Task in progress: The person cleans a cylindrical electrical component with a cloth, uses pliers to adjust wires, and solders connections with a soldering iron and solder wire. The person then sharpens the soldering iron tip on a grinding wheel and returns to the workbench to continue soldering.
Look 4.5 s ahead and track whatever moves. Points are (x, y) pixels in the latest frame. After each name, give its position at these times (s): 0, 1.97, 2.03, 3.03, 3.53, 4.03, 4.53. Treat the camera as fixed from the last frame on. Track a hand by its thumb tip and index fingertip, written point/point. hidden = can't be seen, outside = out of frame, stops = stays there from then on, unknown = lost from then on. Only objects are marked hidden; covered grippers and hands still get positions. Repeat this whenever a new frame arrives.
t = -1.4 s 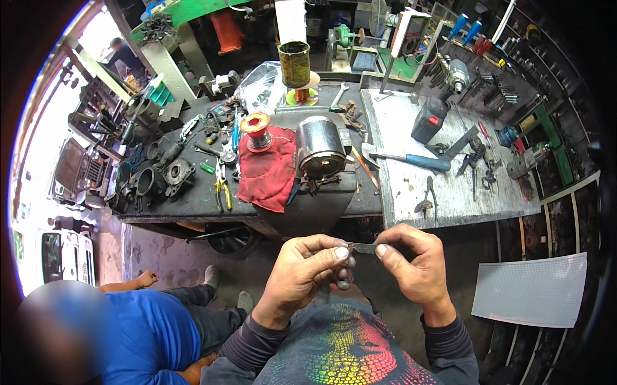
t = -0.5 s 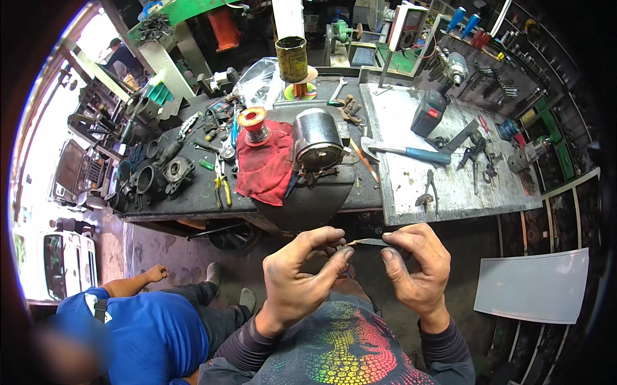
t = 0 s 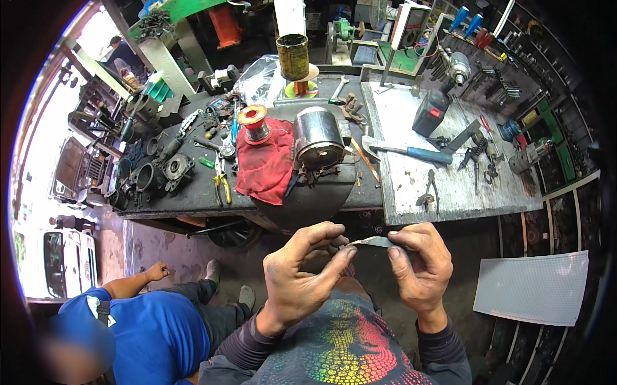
small flat metal blade: (376, 242) (377, 247) (374, 244) (367, 238) (369, 241) (368, 245) (361, 247)
small carbon brush with copper lead: (345, 246) (354, 255) (353, 255) (341, 246) (344, 247) (339, 249) (336, 248)
left hand: (347, 253)/(337, 227) (344, 260)/(346, 243) (345, 260)/(345, 244) (329, 251)/(335, 239) (332, 250)/(334, 238) (329, 256)/(328, 237) (330, 257)/(320, 233)
right hand: (390, 250)/(394, 236) (388, 252)/(392, 237) (390, 252)/(393, 237) (379, 243)/(386, 233) (379, 249)/(388, 240) (377, 254)/(386, 245) (370, 258)/(377, 249)

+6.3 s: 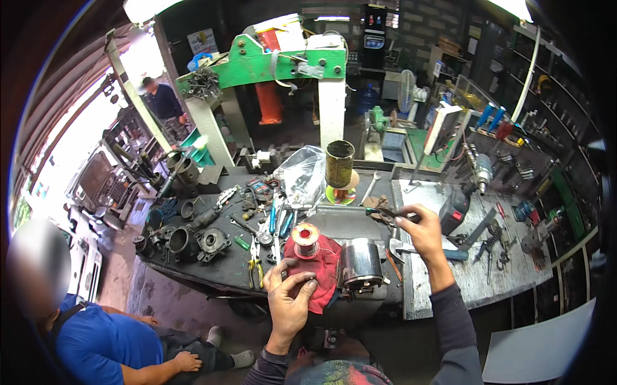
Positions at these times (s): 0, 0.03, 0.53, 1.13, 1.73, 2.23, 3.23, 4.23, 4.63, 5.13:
small flat metal blade: (388, 213) (377, 209) (349, 202) hidden hidden hidden hidden hidden hidden hidden
red spool of solder wire: (306, 242) (306, 242) (306, 242) (306, 242) (306, 242) (306, 242) (306, 242) (306, 242) (306, 242) (291, 224)
large soldering iron: hidden hidden hidden hidden (175, 172) (175, 172) (178, 170) (364, 129) (351, 139) (390, 129)
left hand: (317, 284)/(313, 277) (317, 285)/(313, 277) (308, 296)/(288, 266) (232, 263)/(238, 256) (146, 195)/(150, 191) (157, 150)/(155, 149) (172, 158)/(169, 155) (225, 209)/(229, 183) (301, 263)/(298, 219) (306, 243)/(303, 205)
right hand: (401, 225)/(402, 219) (390, 219)/(389, 212) (360, 204)/(356, 198) (408, 255)/(420, 221) (232, 288)/(231, 280) (200, 236)/(201, 239) (173, 187)/(177, 190) (394, 123)/(399, 114) (372, 127)/(374, 120) (422, 146)/(428, 130)

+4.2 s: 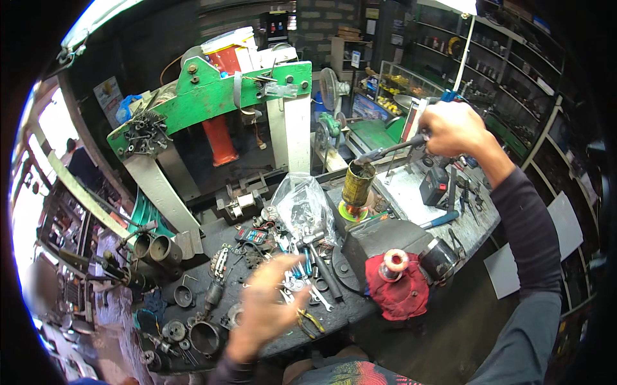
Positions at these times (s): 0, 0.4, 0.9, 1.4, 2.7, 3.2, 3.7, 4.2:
red spool of solder wire: (393, 266) (393, 266) (382, 261) (451, 307) (409, 273) (409, 273) (409, 273) (380, 262)
large soldering iron: (393, 148) (369, 159) (397, 140) (496, 248) (511, 292) (503, 291) (495, 291) (496, 276)
left hand: (302, 285)/(291, 255) (394, 289)/(376, 253) (400, 269)/(377, 239) (467, 316)/(453, 288) (468, 368)/(463, 351) (519, 375)/(516, 367) (423, 280)/(417, 258) (397, 260)/(388, 256)
right hand: (435, 141)/(429, 131) (391, 143)/(385, 136) (433, 149)/(428, 134) (472, 303)/(468, 294) (489, 321)/(491, 323) (483, 325)/(486, 325) (480, 323)/(483, 324) (497, 309)/(498, 308)

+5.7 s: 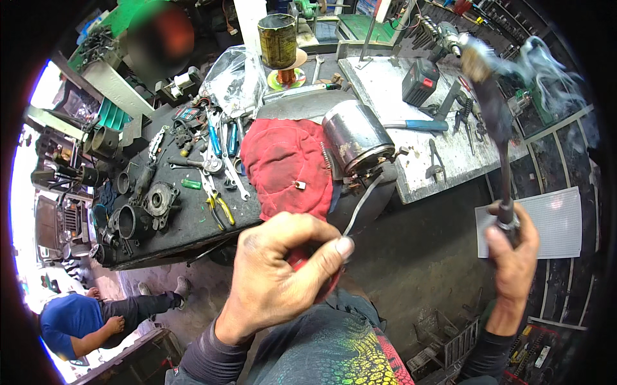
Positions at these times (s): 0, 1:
red spool of solder wire: (310, 268) (315, 227)
large soldering iron: (501, 144) (473, 190)
left hand: (346, 249)/(337, 249) (345, 216)/(339, 214)
right hand: (483, 228)/(491, 214) (547, 242)/(546, 195)

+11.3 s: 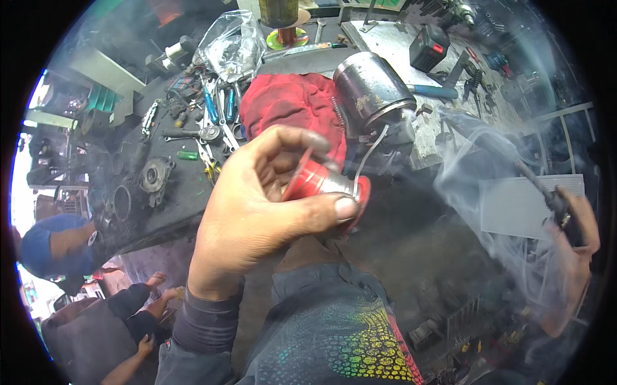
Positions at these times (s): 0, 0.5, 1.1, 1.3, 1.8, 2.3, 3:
red spool of solder wire: (326, 191) (303, 214) (247, 169) (246, 157) (269, 149) (273, 151) (278, 154)
large soldering iron: (516, 164) (457, 185) (398, 211) (389, 213) (381, 205) stops
left hand: (355, 205)/(329, 147) (314, 236)/(285, 164) (274, 209)/(243, 118) (257, 197)/(246, 104) (271, 185)/(259, 79) (278, 183)/(265, 83) (284, 184)/(271, 90)
right hand: (553, 228)/(563, 192) (440, 241)/(447, 234) (394, 258)/(400, 249) (384, 258)/(390, 247) (385, 249)/(389, 239) (387, 247)/(391, 237) (383, 250)/(387, 239)

